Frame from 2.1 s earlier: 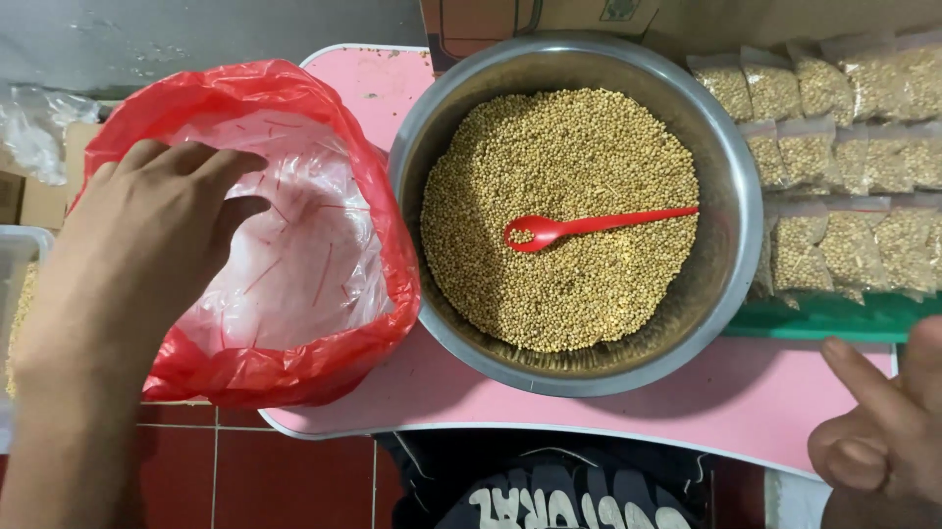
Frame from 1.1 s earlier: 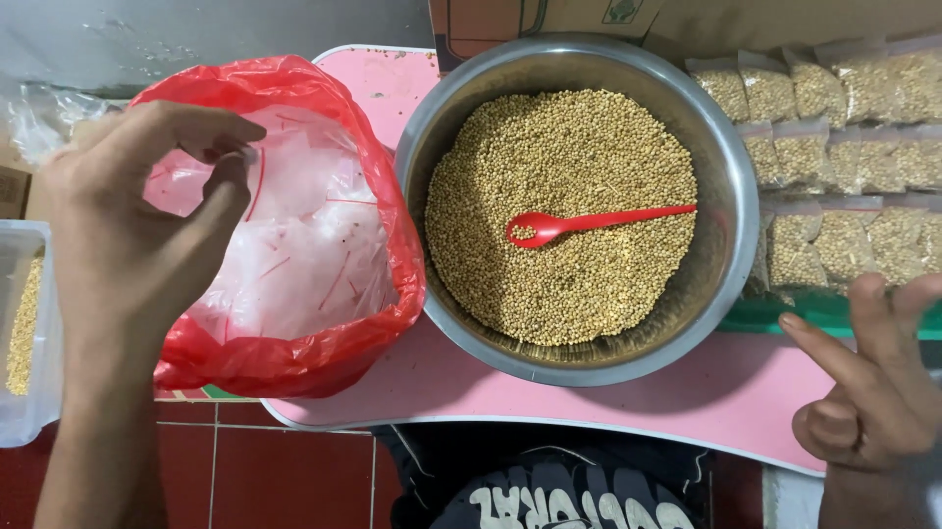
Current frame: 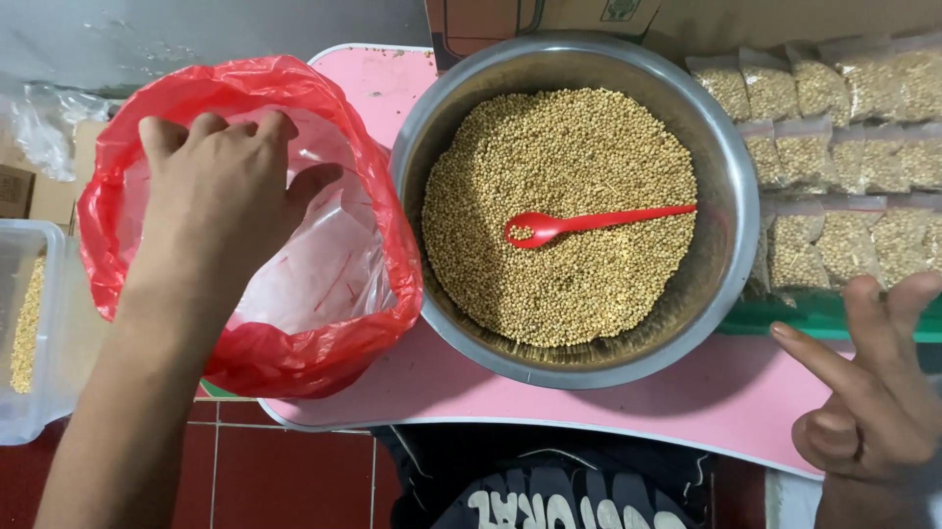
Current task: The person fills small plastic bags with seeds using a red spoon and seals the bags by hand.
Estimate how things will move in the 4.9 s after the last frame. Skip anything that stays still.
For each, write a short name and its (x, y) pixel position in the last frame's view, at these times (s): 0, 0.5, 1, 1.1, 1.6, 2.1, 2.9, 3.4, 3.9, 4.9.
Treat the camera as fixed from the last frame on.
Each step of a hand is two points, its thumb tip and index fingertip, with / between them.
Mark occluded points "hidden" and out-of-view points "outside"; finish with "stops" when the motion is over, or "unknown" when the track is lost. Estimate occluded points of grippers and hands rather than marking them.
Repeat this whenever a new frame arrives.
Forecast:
red plastic spoon: (592, 222) (592, 222) (592, 222) (592, 222) (570, 217) (544, 219) (665, 194) (655, 196) (646, 201) (661, 193)
small clear zip bag: hidden (246, 159) (621, 241) (646, 248) (573, 205) (567, 213) (571, 226) (574, 226) (565, 233) (535, 214)
left hand: (336, 178)/(274, 154) (286, 187)/(248, 94) (624, 260)/(617, 187) (653, 259)/(644, 155) (574, 258)/(541, 113) (561, 256)/(538, 117) (566, 239)/(567, 161) (562, 239)/(571, 159) (559, 236)/(564, 164) (527, 219)/(521, 132)
right hand: (839, 420)/(787, 330) (846, 414)/(788, 333) (696, 285)/(683, 262) (658, 247)/(654, 240) (604, 206)/(579, 220) (519, 226)/(497, 202) (701, 194)/(669, 173) (669, 190)/(667, 168) (677, 207)/(665, 157) (707, 203)/(661, 182)

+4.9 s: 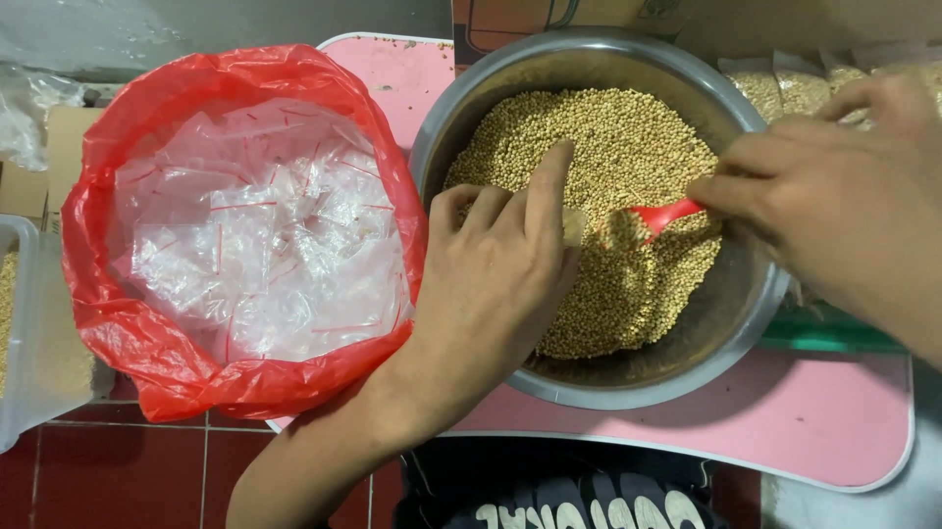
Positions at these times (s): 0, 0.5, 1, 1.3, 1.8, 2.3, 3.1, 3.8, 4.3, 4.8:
red plastic spoon: (695, 206) (677, 204) (673, 208) (663, 203) (647, 242) (668, 201) (628, 234) stops
small clear zip bag: (573, 229) (580, 236) (577, 239) (578, 234) (576, 244) (575, 225) (605, 256) (639, 243) (629, 253) (635, 256)
left hand: (562, 233)/(563, 142) (566, 240)/(576, 155) (564, 241)/(570, 157) (566, 236)/(564, 197) (561, 217)/(553, 196) (563, 230)/(556, 153) (611, 281)/(605, 224) (581, 230)/(615, 243) (569, 251)/(619, 251) (588, 259)/(613, 264)
right hand: (739, 216)/(691, 193) (722, 153)/(705, 175) (697, 173)/(685, 173) (715, 183)/(685, 187) (686, 268)/(636, 234) (687, 212)/(674, 188) (636, 262)/(632, 252) (665, 247)/(660, 243) (640, 270)/(637, 259) (638, 285)/(649, 253)

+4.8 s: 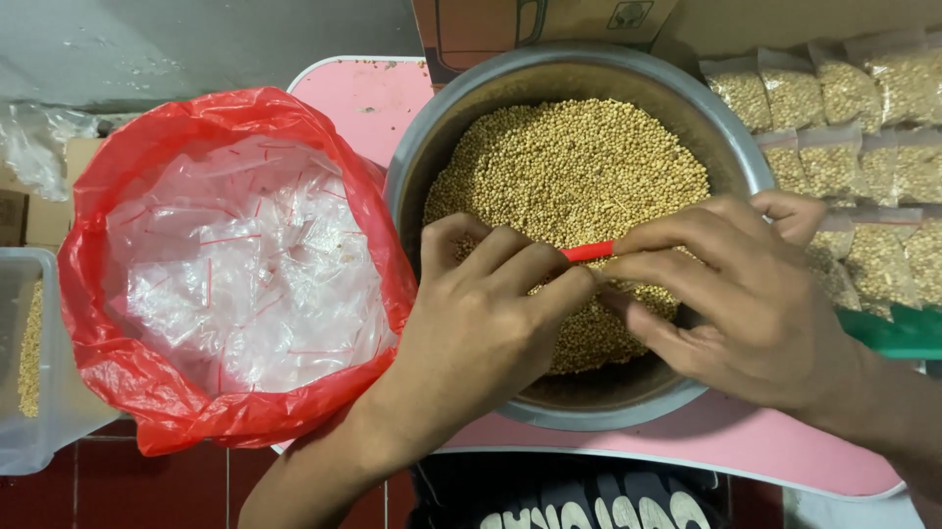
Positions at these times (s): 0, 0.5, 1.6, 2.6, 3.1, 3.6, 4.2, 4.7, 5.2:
small clear zip bag: (602, 276) (607, 289) (623, 323) (647, 338) (705, 287) outside (935, 160) hidden hidden
left hand: (553, 281)/(577, 287) (589, 289)/(592, 304) (586, 294)/(580, 312) (612, 342)/(600, 326) (634, 366)/(591, 331) (653, 413)/(615, 316) (652, 455)/(610, 357) (188, 303)/(220, 272) (294, 296)/(321, 253)
right hand: (609, 303)/(618, 271) (616, 301)/(627, 291) (637, 338)/(667, 323) (690, 363)/(708, 351) (717, 319)/(705, 269) (919, 155)/outside (924, 127)/(923, 133) (863, 226)/(857, 109) (789, 253)/(719, 225)

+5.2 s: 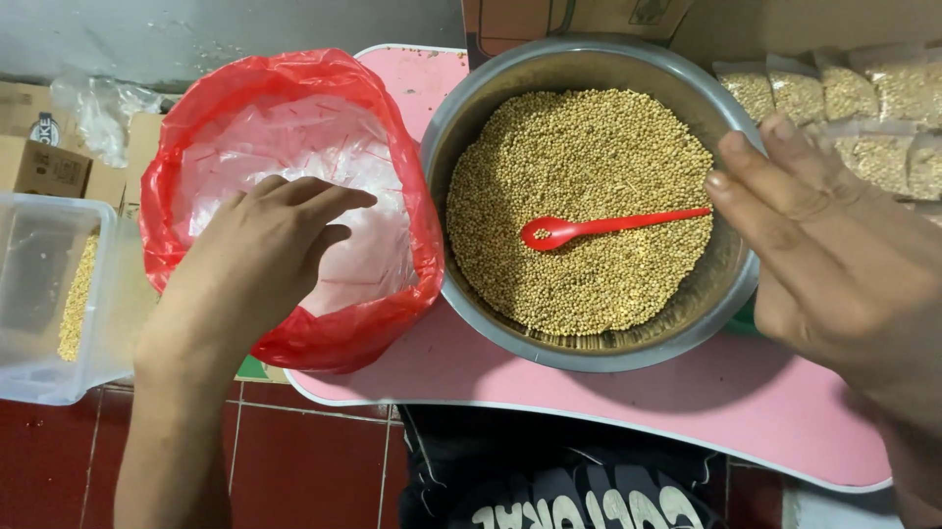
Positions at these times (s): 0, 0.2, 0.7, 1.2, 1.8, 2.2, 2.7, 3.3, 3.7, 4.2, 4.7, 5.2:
red plastic spoon: (606, 225) (606, 225) (606, 225) (606, 225) (606, 225) (606, 225) (606, 225) (606, 225) (606, 225) (622, 229) (587, 246) (713, 203)
small clear zip bag: hidden hidden (318, 208) (514, 230) (649, 222) (653, 261) (626, 266) (617, 252) (618, 260) (593, 238) (579, 237) (595, 258)
left hand: (337, 233)/(364, 200) (348, 282)/(391, 214) (342, 226)/(321, 212) (517, 247)/(486, 169) (602, 206)/(586, 169) (689, 271)/(665, 187) (667, 280)/(647, 226) (650, 294)/(630, 206) (635, 284)/(628, 225) (617, 310)/(606, 194) (607, 309)/(595, 195) (619, 284)/(595, 227)
right hand: (779, 209)/(718, 180) (784, 207)/(719, 182) (739, 220)/(706, 199) (678, 307)/(669, 247) (721, 241)/(712, 246) (679, 265)/(694, 271) (673, 266)/(674, 285) (711, 247)/(697, 243) (716, 250)/(686, 245) (621, 248)/(629, 241) (573, 257)/(590, 266) (732, 220)/(720, 195)

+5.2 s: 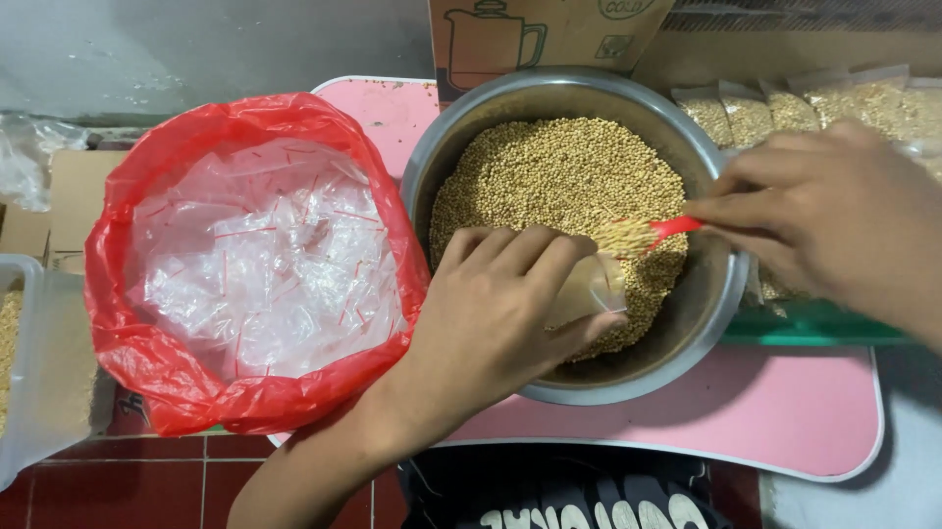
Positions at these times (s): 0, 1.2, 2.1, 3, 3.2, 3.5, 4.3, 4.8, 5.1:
red plastic spoon: (684, 223) hidden (663, 248) (659, 245) (658, 245) (657, 244) (707, 231) (616, 245) (666, 200)
small clear zip bag: (587, 291) (590, 282) (574, 277) (527, 256) (532, 254) (575, 273) (570, 276) (563, 264) (552, 257)
left hand: (613, 314)/(584, 261) (624, 332)/(589, 245) (592, 288)/(551, 266) (536, 307)/(553, 215) (547, 288)/(551, 212) (609, 320)/(588, 244) (597, 302)/(565, 259) (594, 279)/(562, 226) (580, 272)/(540, 215)
right hand: (702, 238)/(688, 214) (621, 283)/(634, 298) (701, 236)/(686, 217) (532, 277)/(556, 291) (556, 280)/(574, 300) (689, 259)/(663, 236) (715, 245)/(722, 193) (621, 269)/(606, 256) (676, 212)/(665, 187)

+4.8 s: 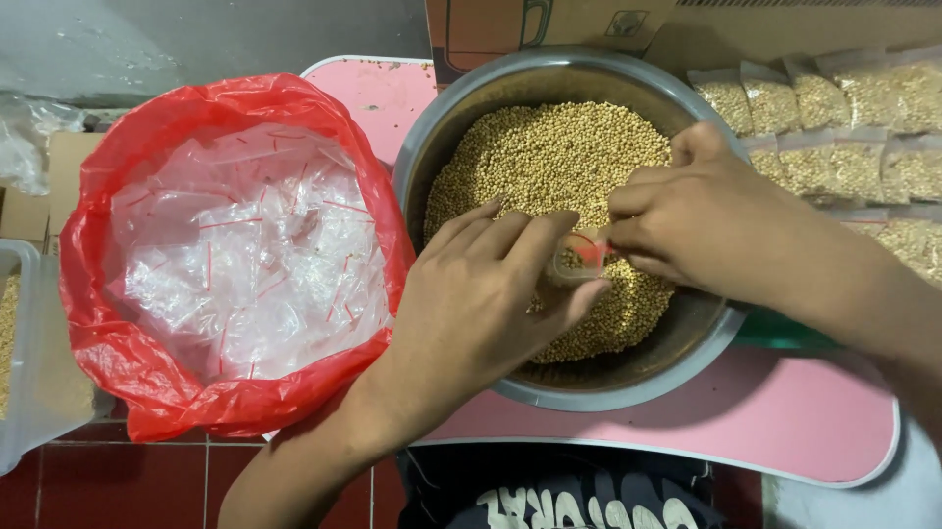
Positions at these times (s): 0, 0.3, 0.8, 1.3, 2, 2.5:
red plastic spoon: (626, 242) (682, 198) (648, 219) (598, 248) stops
small clear zip bag: (568, 264) (557, 256) (553, 255) (555, 261) (580, 265) (607, 276)
left hand: (601, 282)/(569, 223) (586, 273)/(545, 211) (582, 267)/(538, 197) (586, 287)/(532, 252) (554, 263)/(564, 278) (594, 269)/(581, 280)
right hand: (630, 267)/(615, 252) (692, 210)/(681, 182) (657, 201)/(666, 204) (610, 280)/(590, 236) (606, 234)/(608, 251) (610, 291)/(612, 266)

